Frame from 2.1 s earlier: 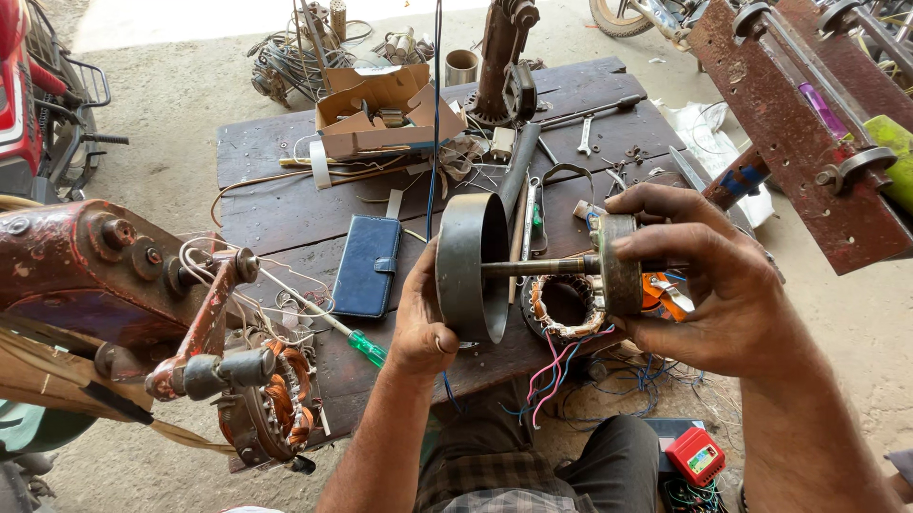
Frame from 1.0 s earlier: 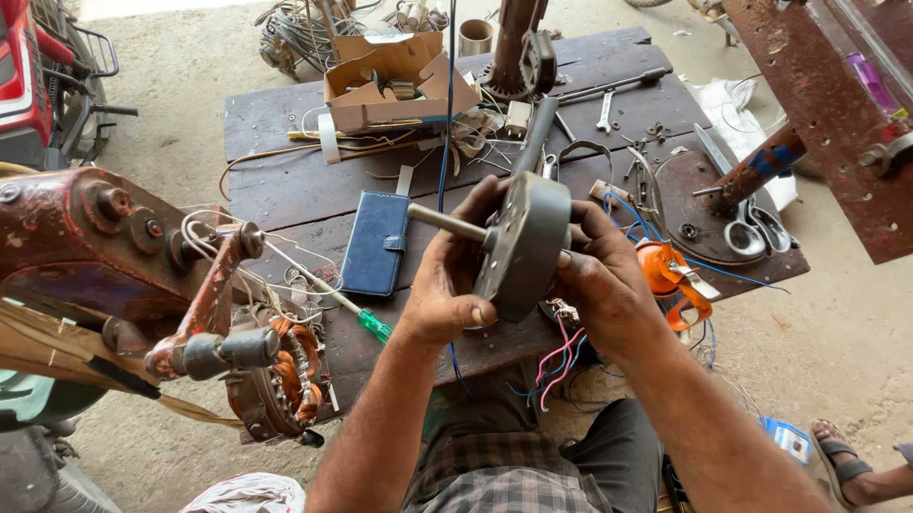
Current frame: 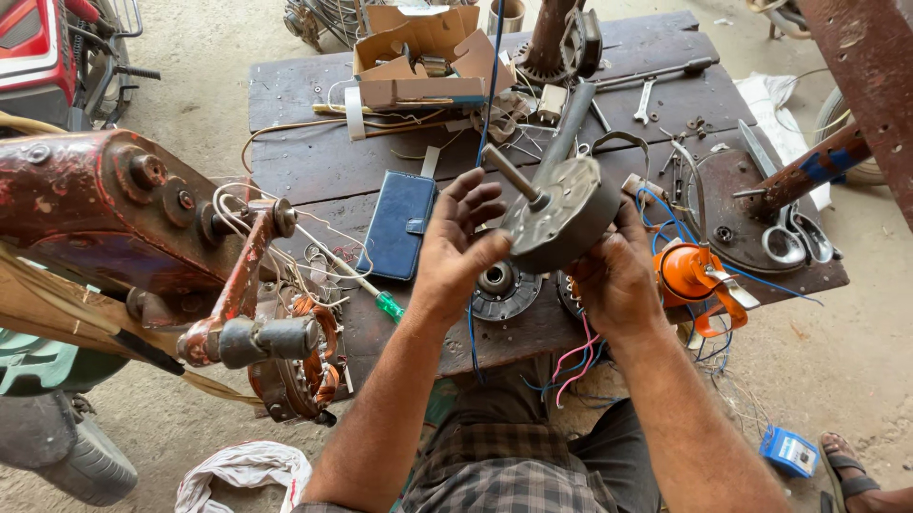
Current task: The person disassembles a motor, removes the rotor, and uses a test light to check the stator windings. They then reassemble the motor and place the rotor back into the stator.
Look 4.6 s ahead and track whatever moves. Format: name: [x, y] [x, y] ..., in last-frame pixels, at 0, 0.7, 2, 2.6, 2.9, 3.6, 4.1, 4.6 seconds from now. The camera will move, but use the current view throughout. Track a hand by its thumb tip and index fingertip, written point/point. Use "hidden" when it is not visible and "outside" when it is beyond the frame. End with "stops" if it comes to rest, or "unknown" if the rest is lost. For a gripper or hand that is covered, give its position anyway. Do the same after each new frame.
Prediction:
grey metal motor end cover: [561, 215] [560, 229] [578, 238] [601, 266] [622, 239] [582, 245] [596, 257] [595, 257]
rotor with steel shaft: [538, 201] [532, 223] [545, 226] [565, 256] [594, 227] [548, 233] [563, 245] [558, 243]
left hand: [502, 246]/[478, 174] [564, 299]/[524, 180] [578, 334]/[547, 194] [607, 367]/[558, 216] [565, 325]/[505, 216] [589, 336]/[504, 176] [597, 356]/[552, 206] [598, 356]/[553, 207]
right hand: [599, 228]/[596, 191] [596, 256]/[601, 196] [625, 272]/[614, 208] [664, 310]/[639, 234] [684, 295]/[679, 214] [632, 290]/[642, 207] [659, 299]/[663, 222] [643, 305]/[659, 220]

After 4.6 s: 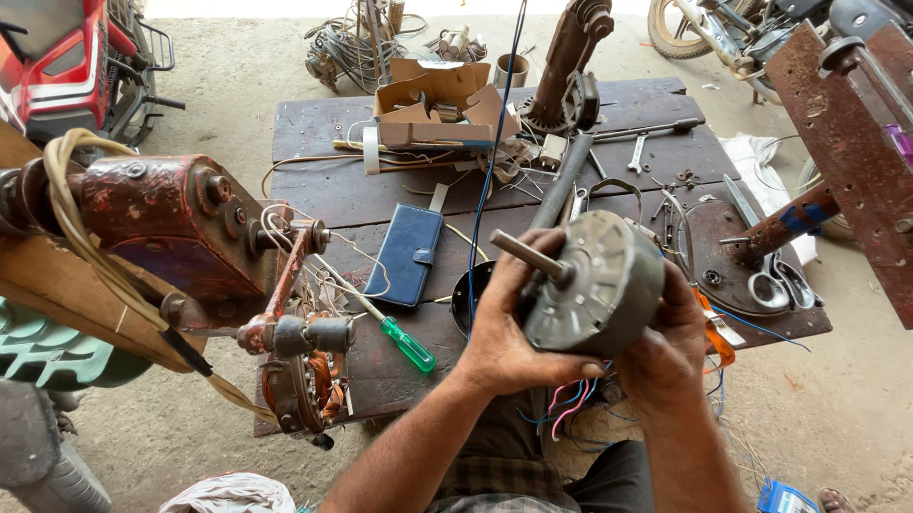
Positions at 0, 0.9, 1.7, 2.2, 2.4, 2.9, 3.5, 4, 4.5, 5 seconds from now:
grey metal motor end cover: [593, 285] [561, 268] [536, 234] [524, 241] [526, 242] [524, 246] [559, 262] [536, 258] [541, 263] [552, 268]
rotor with steel shaft: [559, 272] [596, 290] [585, 262] [549, 247] [548, 256] [547, 257] [584, 279] [561, 270] [566, 274] [579, 280]
left hand: [595, 375]/[556, 238] [547, 333]/[546, 234] [524, 295]/[516, 208] [508, 288]/[528, 235] [507, 293]/[523, 239] [504, 285]/[525, 245] [549, 316]/[545, 242] [515, 301]/[546, 258] [528, 303]/[545, 257] [544, 319]/[539, 246]
right hand: [638, 332]/[652, 255] [564, 322]/[610, 245] [574, 307]/[604, 233] [549, 275]/[568, 204] [555, 308]/[579, 215] [553, 273]/[580, 223] [559, 309]/[591, 238] [564, 299]/[590, 232] [543, 302]/[578, 238] [551, 308]/[587, 245]

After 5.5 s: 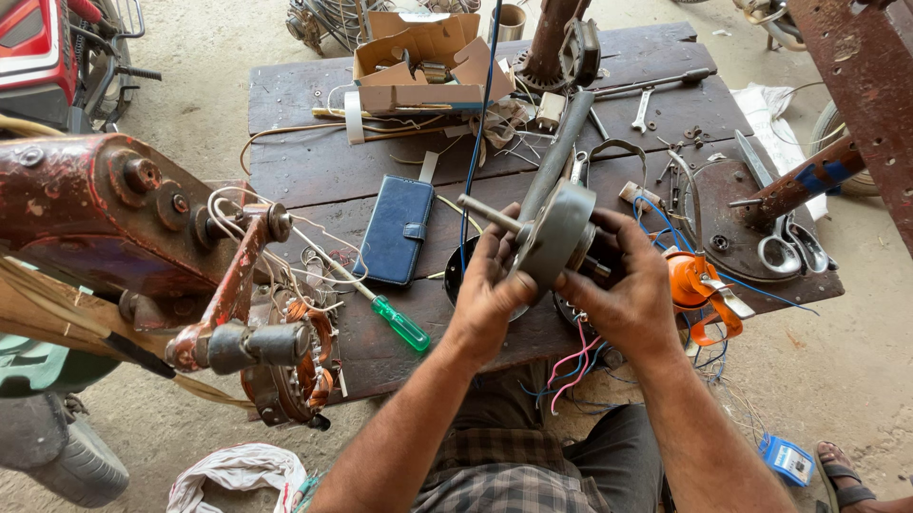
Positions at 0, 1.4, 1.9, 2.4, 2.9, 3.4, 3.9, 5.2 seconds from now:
grey metal motor end cover: [555, 235] [519, 187] [467, 183] stops
rotor with steel shaft: [582, 249] [597, 221] [575, 203] [562, 208] stops
dark metal motor end cover with bushing: [459, 272] [459, 272] [459, 272] [459, 272] [459, 272] [459, 272] [459, 272] [524, 291]
orange oil can: [692, 281] [692, 281] [692, 281] [692, 281] [712, 264] [716, 142] [685, 134] [698, 147]
left hand: [523, 283]/[510, 215] [510, 218]/[482, 213] [468, 202]/[429, 171] [527, 328]/[515, 304] [588, 335]/[581, 309] [531, 355]/[523, 324] [509, 341]/[504, 300] [525, 349]/[531, 245]
right hand: [553, 277]/[584, 215] [578, 234]/[621, 193] [548, 216]/[601, 183] [634, 233]/[656, 215] [718, 304]/[737, 301] [727, 167]/[734, 178] [695, 157]/[700, 160] [683, 312]/[706, 307]

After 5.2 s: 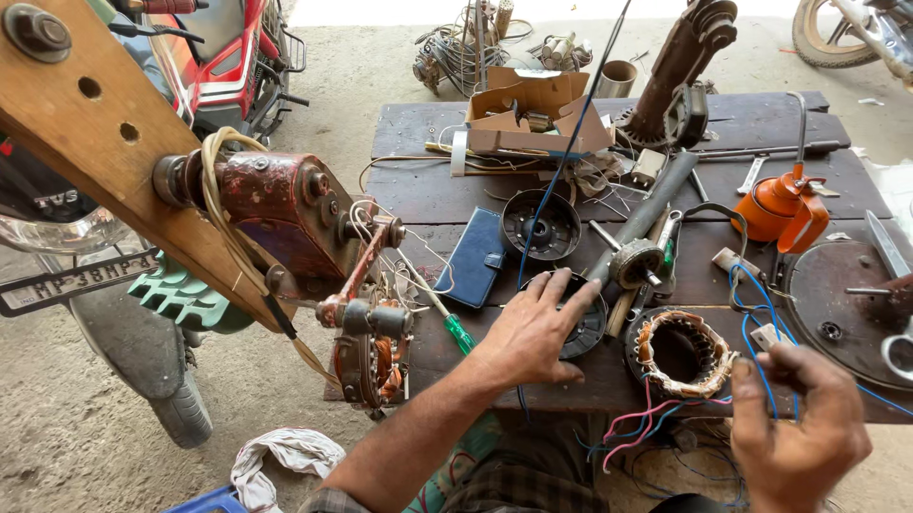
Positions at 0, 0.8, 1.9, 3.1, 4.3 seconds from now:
dark metal motor end cover with bushing: [571, 313] [571, 311] [734, 442] [822, 451] [869, 495]
pink and blue stator lead wires: [639, 426] [639, 426] [653, 424] [746, 418] [746, 418]
left hand: [574, 381]/[593, 279] [571, 370]/[591, 283] [660, 455]/[702, 461] [697, 435]/[717, 388] [657, 383]/[688, 374]
right hand: [752, 371]/[780, 371] [722, 460]/[744, 445] outside/[768, 403] [825, 507]/outside outside

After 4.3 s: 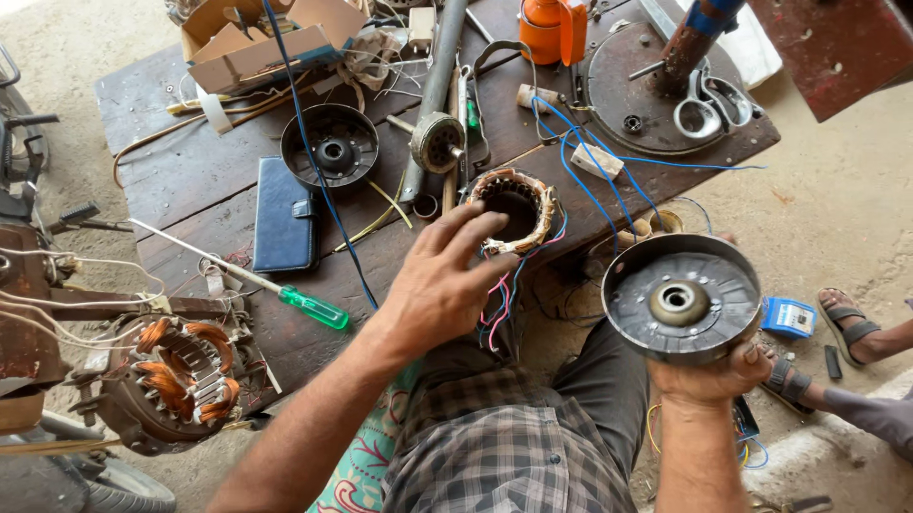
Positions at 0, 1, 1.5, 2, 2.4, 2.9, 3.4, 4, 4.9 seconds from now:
dark metal motor end cover with bushing: [680, 298] [694, 322] [693, 321] [743, 333] [785, 364] [810, 382] [810, 387] [791, 381] [694, 337]
pink and blue stator lead wires: [502, 302] [578, 353] [595, 344] [677, 372] [862, 417] [811, 352] [794, 328] [774, 315] [646, 282]
left hand: [490, 282]/[510, 261] [557, 337]/[562, 322] [574, 350]/[593, 320] [652, 353]/[673, 340] [726, 397]/[780, 396] [736, 364]/[728, 340] [748, 346]/[704, 329] [734, 342]/[714, 331] [609, 308]/[642, 285]
right hand: [738, 351]/[721, 249] [767, 368]/[725, 264] [766, 368]/[723, 263] [818, 381]/[781, 273] [873, 423]/[833, 316] [859, 457]/[879, 326] [806, 475]/outside [776, 485]/outside [728, 397]/[751, 284]

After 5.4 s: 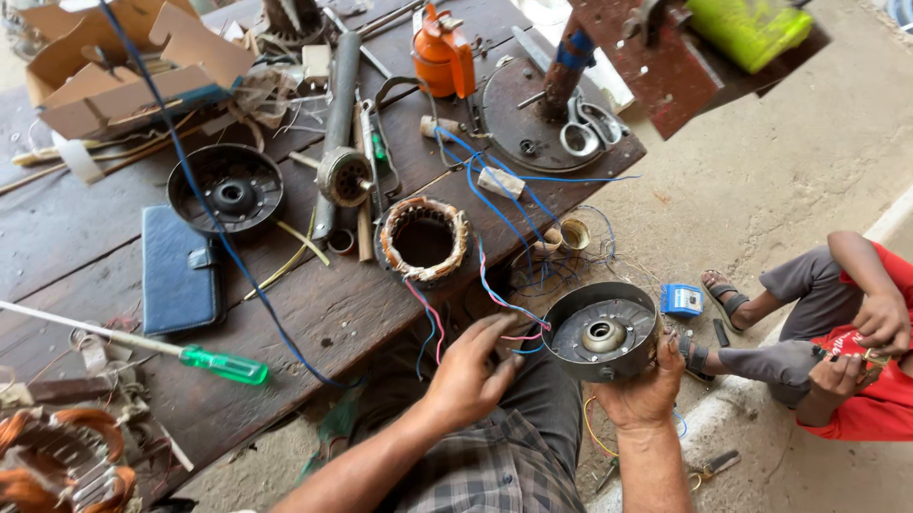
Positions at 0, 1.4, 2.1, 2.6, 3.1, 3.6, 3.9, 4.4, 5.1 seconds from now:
dark metal motor end cover with bushing: [602, 332] [508, 242] [528, 259] [537, 259] [549, 259] [545, 254] [542, 254] [537, 254] [533, 258]
pink and blue stator lead wires: [514, 321] [454, 347] [438, 376] [491, 350] [512, 327] [511, 318] [506, 327] [498, 344] [496, 345]
left hand: [520, 360]/[519, 323] [464, 422]/[452, 408] [430, 347]/[449, 331] [481, 356]/[505, 342] [520, 321]/[547, 295] [518, 296]/[537, 280] [508, 302]/[539, 285] [517, 309]/[542, 296] [512, 312]/[530, 295]
right hand: [673, 338]/[626, 304] [537, 238]/[517, 184] [551, 249]/[539, 199] [578, 255]/[549, 199] [589, 253]/[557, 200] [589, 254]/[552, 196] [585, 253]/[549, 195] [572, 248]/[543, 196] [563, 252]/[539, 198]

